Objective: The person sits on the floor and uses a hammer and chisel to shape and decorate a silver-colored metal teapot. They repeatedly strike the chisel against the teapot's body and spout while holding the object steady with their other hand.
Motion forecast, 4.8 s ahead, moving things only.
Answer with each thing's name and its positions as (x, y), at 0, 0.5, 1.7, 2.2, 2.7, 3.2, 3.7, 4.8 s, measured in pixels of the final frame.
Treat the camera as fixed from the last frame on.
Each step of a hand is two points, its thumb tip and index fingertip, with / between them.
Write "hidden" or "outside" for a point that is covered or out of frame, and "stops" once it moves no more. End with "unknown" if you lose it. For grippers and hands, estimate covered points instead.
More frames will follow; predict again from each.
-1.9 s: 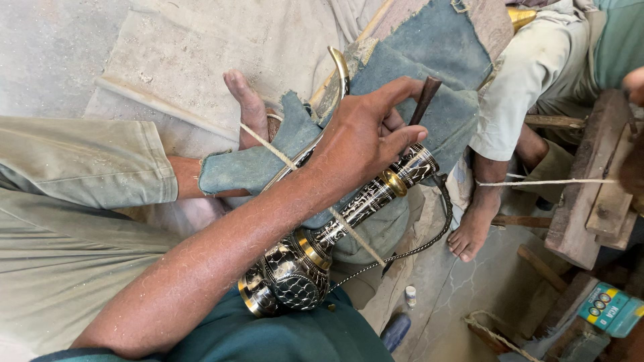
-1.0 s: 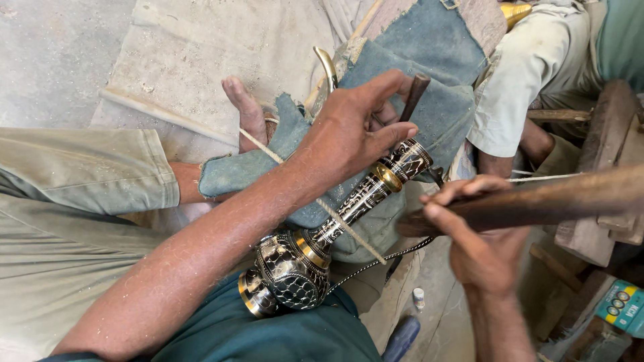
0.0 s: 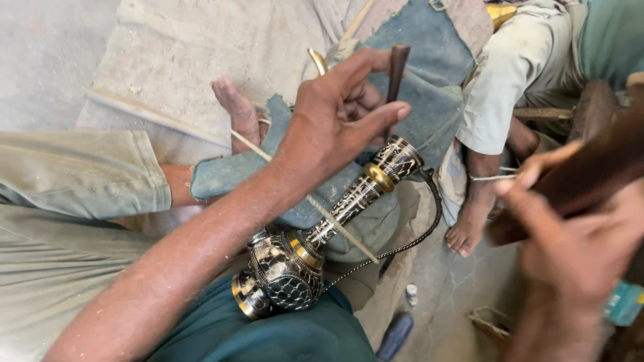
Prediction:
dark metal chisel: (394, 85) (484, 170) (467, 174) (466, 176) (472, 179) (464, 184) (469, 185) (447, 154)
wooden mallet stick: (574, 181) (583, 216) (505, 171) (514, 176) (478, 180) (438, 186) (450, 171) (497, 223)
left hand: (403, 114)/(402, 70) (471, 188)/(502, 154) (453, 192)/(477, 162) (453, 194)/(474, 168) (456, 196)/(479, 171) (456, 200)/(476, 172) (457, 200)/(479, 174) (440, 181)/(437, 159)
right hand: (497, 196)/(533, 176) (516, 240)/(544, 219) (489, 235)/(519, 213) (486, 223)/(511, 209) (467, 237)/(486, 215) (444, 241)/(459, 220) (446, 233)/(454, 221) (450, 222)/(463, 217)

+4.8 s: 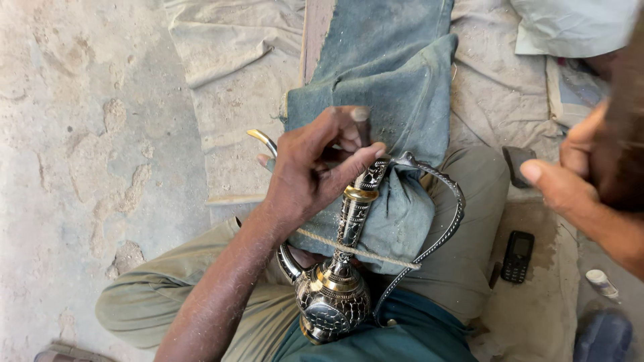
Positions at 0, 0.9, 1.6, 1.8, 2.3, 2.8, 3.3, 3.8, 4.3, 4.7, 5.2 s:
dark metal chisel: (362, 129) (356, 121) (397, 153) (409, 157) (409, 160) (410, 160) (414, 159) (410, 161) (418, 161) (395, 146) (396, 151)
wooden mallet stick: (624, 131) (591, 80) (587, 187) (590, 181) (504, 174) (567, 168) (569, 163) (492, 185) (531, 170) (599, 230) (565, 150)
left hand: (376, 155)/(354, 140) (379, 144)/(373, 108) (399, 180)/(396, 153) (401, 182)/(411, 148) (402, 182)/(416, 144) (401, 182)/(420, 143) (402, 182)/(423, 146) (401, 181)/(422, 144) (404, 180)/(423, 146) (397, 174)/(387, 146) (395, 174)/(398, 144)
right hand: (522, 169)/(545, 152) (528, 182)/(545, 155) (502, 257)/(520, 230) (508, 255)/(527, 237) (516, 235)/(539, 221) (517, 239)/(531, 225) (510, 242)/(524, 220) (510, 238)/(526, 225) (509, 238)/(537, 225) (522, 228)/(552, 238) (529, 201)/(556, 207)

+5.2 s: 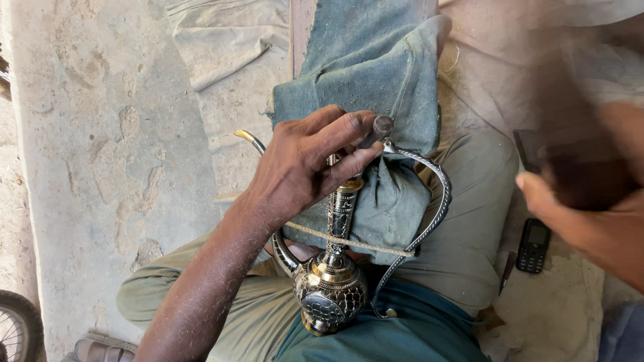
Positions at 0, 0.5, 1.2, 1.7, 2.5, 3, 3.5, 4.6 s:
dark metal chisel: (375, 133) (322, 133) (362, 246) (363, 212) (364, 178) (367, 174) hidden (353, 129)
wooden mallet stick: (569, 121) (571, 101) (480, 209) (481, 203) (524, 159) (537, 163) hidden outside
left hand: (376, 156)/(376, 125) (348, 154)/(339, 132) (355, 251)/(352, 233) (357, 224)/(362, 208) (357, 198)/(355, 180) (361, 192)/(361, 172) (396, 264)/(406, 239) (373, 155)/(346, 140)
right hand: (532, 179)/(563, 183) (527, 189)/(548, 180) (454, 220)/(460, 210) (460, 216)/(464, 204) (508, 168)/(507, 171) (497, 161)/(499, 161) unknown

